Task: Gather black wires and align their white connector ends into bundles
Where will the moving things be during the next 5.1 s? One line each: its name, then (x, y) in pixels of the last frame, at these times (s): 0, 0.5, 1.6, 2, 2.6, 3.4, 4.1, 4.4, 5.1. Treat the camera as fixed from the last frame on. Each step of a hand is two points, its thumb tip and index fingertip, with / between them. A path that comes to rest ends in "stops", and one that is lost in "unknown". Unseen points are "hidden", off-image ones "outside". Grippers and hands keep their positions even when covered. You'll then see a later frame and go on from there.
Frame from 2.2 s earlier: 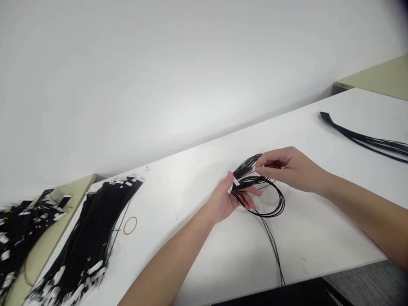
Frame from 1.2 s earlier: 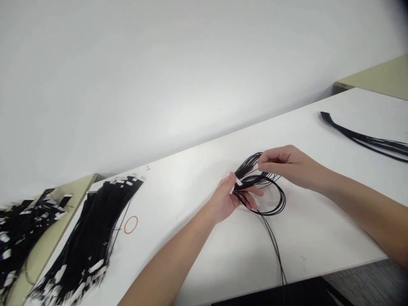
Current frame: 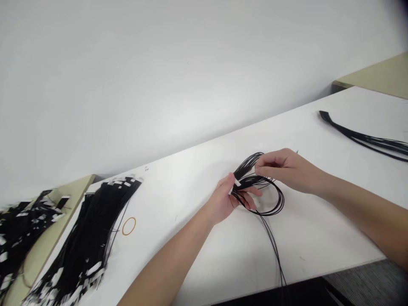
black wire harness with white connectors: (254, 180) (254, 182) (253, 181) (247, 170) (245, 170) (244, 170) (247, 171) (247, 173) (248, 177)
left hand: (231, 172)/(255, 180) (234, 172)/(256, 181) (231, 170)/(255, 177) (219, 166)/(238, 160) (218, 165)/(232, 158) (218, 165)/(230, 158) (220, 166)/(237, 161) (223, 166)/(240, 163) (227, 168)/(247, 176)
right hand: (257, 170)/(262, 179) (251, 174)/(252, 181) (252, 169)/(251, 173) (263, 163)/(266, 166) (260, 191)/(271, 195) unknown

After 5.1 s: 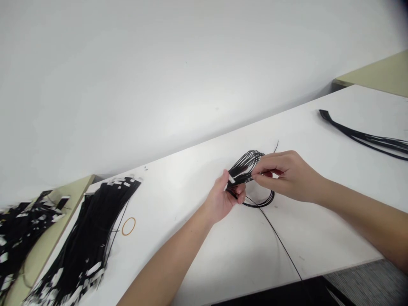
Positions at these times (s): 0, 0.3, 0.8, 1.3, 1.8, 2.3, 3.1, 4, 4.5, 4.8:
left hand: (226, 168)/(246, 176) (226, 169)/(247, 176) (225, 169)/(245, 181) (224, 169)/(244, 181) (224, 168)/(245, 181) (224, 169)/(246, 181) (228, 170)/(247, 183) (233, 172)/(249, 183) (229, 172)/(247, 181) (221, 168)/(234, 160)
right hand: (261, 177)/(258, 182) (261, 177)/(259, 182) (261, 175)/(258, 180) (261, 175)/(257, 180) (262, 175)/(258, 181) (262, 176)/(259, 182) (258, 173)/(254, 179) (255, 172)/(252, 177) (253, 173)/(248, 175) (272, 146)/(264, 147)

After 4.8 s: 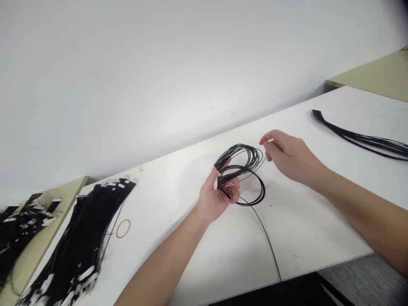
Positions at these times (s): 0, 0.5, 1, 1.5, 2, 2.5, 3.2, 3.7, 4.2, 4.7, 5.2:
black wire harness with white connectors: (242, 171) (238, 167) (239, 168) (245, 176) (247, 179) (247, 179) (246, 180) (245, 181) (245, 176) (235, 167) (233, 166)
left hand: (216, 168)/(230, 160) (214, 167)/(224, 157) (216, 166)/(229, 160) (223, 171)/(243, 169) (228, 174)/(249, 174) (229, 174)/(251, 175) (227, 173)/(249, 176) (230, 175)/(252, 185) (223, 171)/(244, 171) (211, 166)/(223, 157) (209, 166)/(221, 157)
right hand: (267, 146)/(259, 147) (252, 161)/(260, 169) (275, 132)/(267, 132) (260, 154)/(253, 154) (257, 168)/(255, 174) (257, 168)/(254, 173) (250, 168)/(247, 173) (247, 172)/(246, 176) (251, 163)/(247, 163) (271, 184)/(266, 188) (283, 204)/(262, 211)

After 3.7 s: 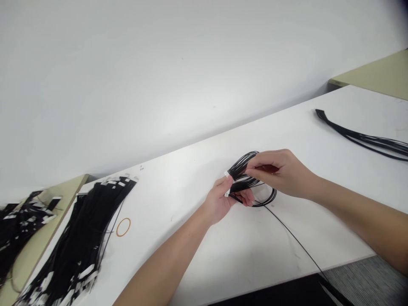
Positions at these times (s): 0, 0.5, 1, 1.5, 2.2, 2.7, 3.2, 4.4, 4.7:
black wire harness with white connectors: (248, 181) (247, 176) (237, 167) (235, 166) (241, 169) (249, 176) stops
left hand: (233, 175)/(254, 185) (225, 171)/(247, 171) (212, 166)/(225, 157) (211, 165)/(223, 157) (216, 166)/(231, 160) (226, 172)/(246, 168) (233, 177)/(251, 196) stops
right hand: (250, 172)/(248, 176) (254, 163)/(250, 162) (275, 184)/(269, 188) (286, 205)/(265, 212) (272, 136)/(269, 139) (277, 142)/(278, 142) (264, 169)/(267, 177) (258, 171)/(269, 180) (254, 172)/(256, 172)

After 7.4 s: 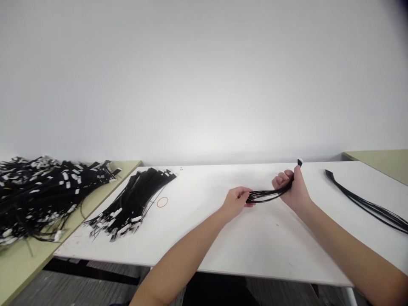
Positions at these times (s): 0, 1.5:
black wire harness with white connectors: (271, 194) (282, 185)
left hand: (250, 191)/(253, 193) (268, 205)/(260, 209)
right hand: (296, 166)/(288, 177) (304, 159)/(291, 172)

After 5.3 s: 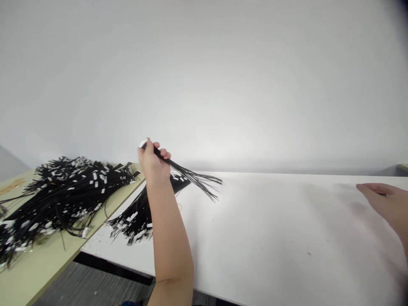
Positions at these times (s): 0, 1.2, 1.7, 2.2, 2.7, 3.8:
black wire harness with white connectors: (182, 170) (269, 161) (272, 190) (259, 197) (254, 178) (257, 171)
left hand: (151, 139)/(149, 141) (226, 139)/(229, 138) (250, 151)/(248, 161) (261, 156)/(254, 167) (248, 131)/(243, 145) (252, 131)/(248, 141)
right hand: (355, 191)/(361, 191) (359, 114)/(340, 132) (371, 140)/(318, 162) (262, 148)/(270, 165) (267, 167)/(266, 169) (272, 168)/(295, 184)

